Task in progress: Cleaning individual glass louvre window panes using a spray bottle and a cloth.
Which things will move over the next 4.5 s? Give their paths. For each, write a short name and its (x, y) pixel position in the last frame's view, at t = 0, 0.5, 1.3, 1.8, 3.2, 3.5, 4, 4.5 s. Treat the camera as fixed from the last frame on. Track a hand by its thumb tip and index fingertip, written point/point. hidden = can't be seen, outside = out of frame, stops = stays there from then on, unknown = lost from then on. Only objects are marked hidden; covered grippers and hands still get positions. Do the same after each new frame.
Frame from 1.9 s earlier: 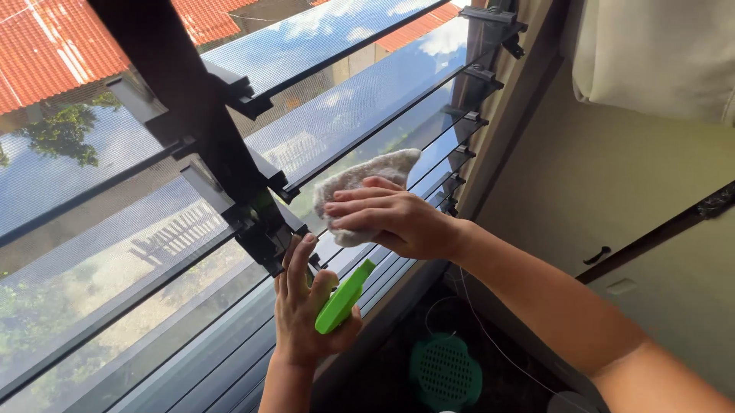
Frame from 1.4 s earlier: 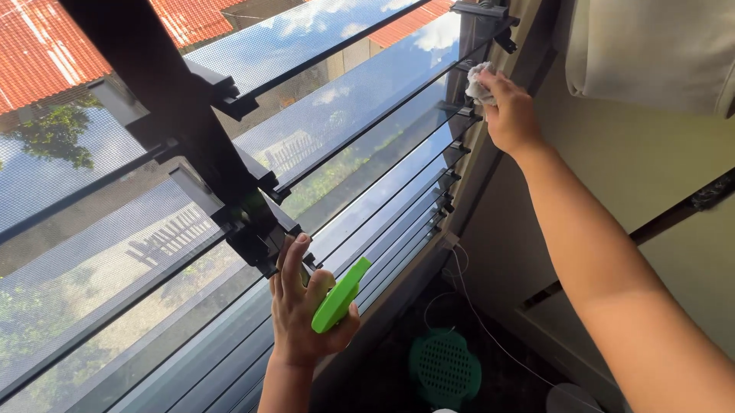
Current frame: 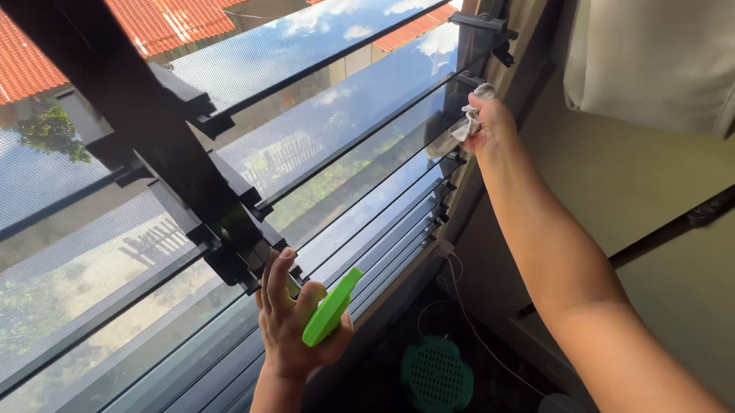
white cleaning cloth: (471, 117) (477, 103) (390, 171) (458, 109) (456, 119) (371, 152) (335, 200) (333, 197)
right hand: (474, 94)/(464, 94) (502, 87)/(475, 70) (395, 140)/(392, 138) (465, 79)/(464, 81) (400, 117)/(403, 123) (305, 197)/(325, 200) (334, 253)/(299, 229) (293, 258)/(274, 222)

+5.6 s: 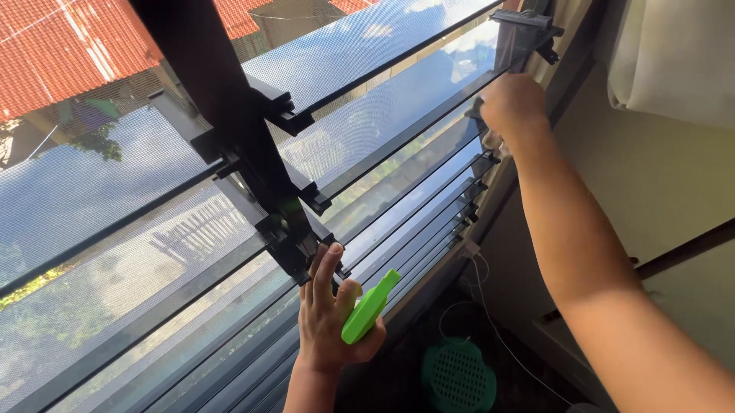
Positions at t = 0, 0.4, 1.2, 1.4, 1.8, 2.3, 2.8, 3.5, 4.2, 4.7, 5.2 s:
white cleaning cloth: (488, 124) (516, 132) (420, 184) (382, 213) (379, 233) (541, 132) (461, 132) (465, 122) (359, 201) (508, 120) (374, 182)
right hand: (492, 100)/(492, 94) (563, 125)/(553, 107) (439, 144)/(432, 151) (395, 171)/(375, 169) (391, 185)/(361, 182) (557, 109)/(518, 101) (403, 152)/(410, 155) (405, 147)/(410, 150) (357, 248)/(334, 218) (517, 122)/(519, 93) (333, 237)/(314, 209)

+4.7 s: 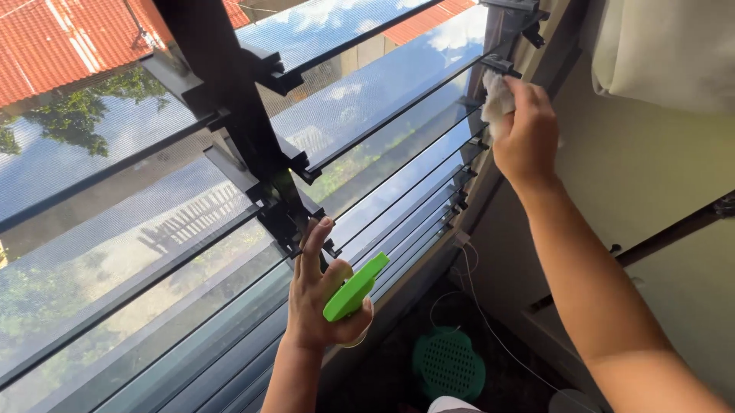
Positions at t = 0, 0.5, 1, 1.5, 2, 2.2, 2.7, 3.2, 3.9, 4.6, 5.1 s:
spray bottle with green trigger head: (353, 291) (357, 296) (356, 293) (357, 290) (358, 292) (355, 290) (354, 288) (354, 285) (347, 290) (350, 313) (351, 301)
white cleaning cloth: (497, 103) (367, 164) (489, 79) (515, 107) (490, 84) (464, 88) (469, 80) (430, 123) (356, 170) (470, 219) (495, 237)
left hand: (362, 296)/(349, 281) (367, 299)/(353, 282) (364, 295)/(350, 283) (366, 296)/(353, 281) (368, 295)/(356, 277) (369, 294)/(354, 275) (364, 293)/(352, 280) (362, 291)/(349, 273) (358, 297)/(346, 279) (362, 315)/(353, 286) (359, 296)/(350, 279)
right hand: (506, 106)/(507, 77) (328, 218)/(308, 192) (444, 89)/(444, 99) (523, 101)/(528, 97) (499, 73)/(497, 64) (460, 96)/(455, 87) (461, 85)/(471, 64) (414, 143)/(403, 123) (344, 208)/(316, 200) (466, 217)/(456, 192) (505, 235)/(488, 216)

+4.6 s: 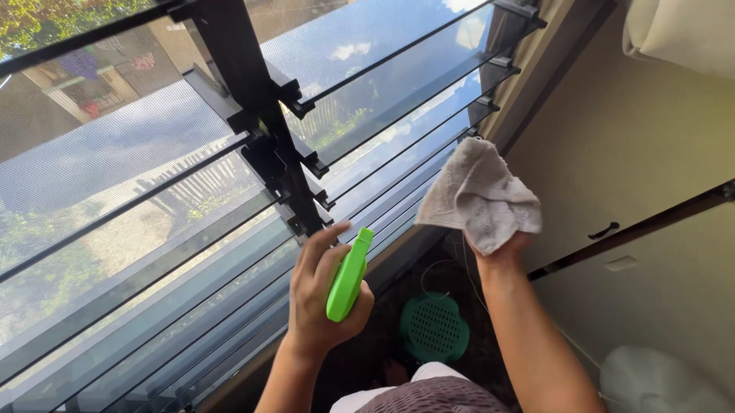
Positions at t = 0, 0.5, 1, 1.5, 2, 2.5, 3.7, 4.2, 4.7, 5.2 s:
spray bottle with green trigger head: (347, 279) (349, 268) (370, 236) (423, 199) (472, 175) (493, 173) (364, 265) (369, 264) (366, 263) (361, 261)
white cleaning cloth: (479, 195) (503, 217) (518, 222) (565, 238) (602, 262) (595, 258) (422, 148) (389, 154) (341, 191) (342, 188)
left hand: (358, 282)/(352, 252) (358, 264)/(350, 246) (382, 230)/(368, 222) (435, 193)/(420, 190) (485, 168)/(466, 163) (508, 168)/(490, 153) (361, 266)/(340, 219) (369, 264)/(342, 226) (368, 271)/(345, 235) (360, 270)/(346, 235)
right hand: (475, 192)/(467, 166) (513, 215)/(497, 195) (543, 238)/(524, 221) (607, 227)/(580, 206) (659, 257)/(632, 230) (652, 255)/(626, 229) (409, 150)/(415, 151) (361, 172)/(372, 166) (340, 183)/(347, 181) (344, 179)/(331, 181)

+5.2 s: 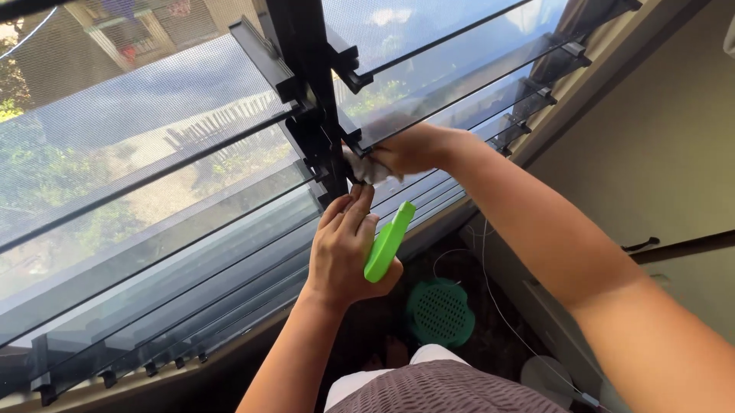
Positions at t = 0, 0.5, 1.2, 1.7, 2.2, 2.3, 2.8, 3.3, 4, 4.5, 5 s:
spray bottle with green trigger head: (387, 245) (382, 245) (376, 253) (377, 255) (372, 246) stops
white cleaning cloth: (372, 166) (384, 180) (422, 165) (431, 143) (414, 153) (393, 164) (383, 178) (371, 176) (499, 106) (387, 169) (564, 64)
left hand: (385, 255)/(375, 217) (384, 250)/(376, 223) (380, 256)/(375, 228) (380, 254)/(376, 232) (375, 250)/(368, 222) (374, 251)/(367, 220) (376, 254)/(364, 218) (377, 255)/(370, 208) (376, 242)/(368, 195) stops
right hand: (375, 157)/(362, 157) (376, 179)/(348, 175) (433, 180)/(394, 157) (421, 164)/(401, 150) (415, 140)/(392, 140) (393, 156)/(367, 155) (379, 169)/(353, 166) (357, 160)/(369, 165) (455, 141)/(459, 134) (381, 162)/(398, 170) (494, 63)/(497, 58)

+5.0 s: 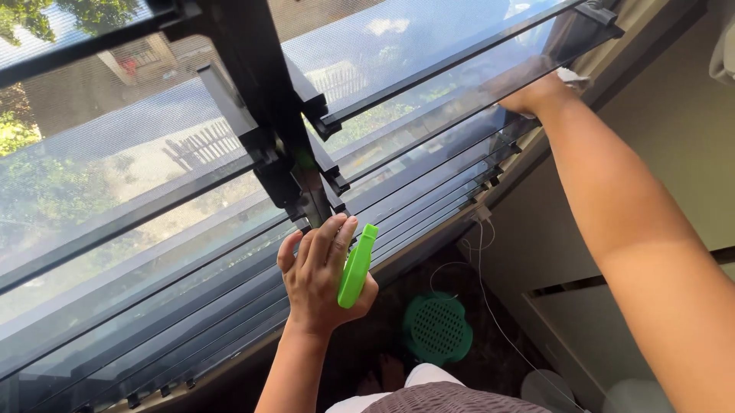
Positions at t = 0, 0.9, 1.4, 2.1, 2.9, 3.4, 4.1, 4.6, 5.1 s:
white cleaning cloth: (554, 80) (526, 102) (542, 86) (457, 133) (505, 113) (523, 101) (467, 137) (537, 98) (517, 121)
right hand: (482, 81)/(487, 75) (497, 108)/(509, 84) (488, 86)/(499, 65) (395, 155)/(401, 155) (497, 99)/(526, 87) (498, 101)/(510, 88) (408, 145)/(414, 130) (499, 104)/(498, 98) (502, 103)/(530, 76)

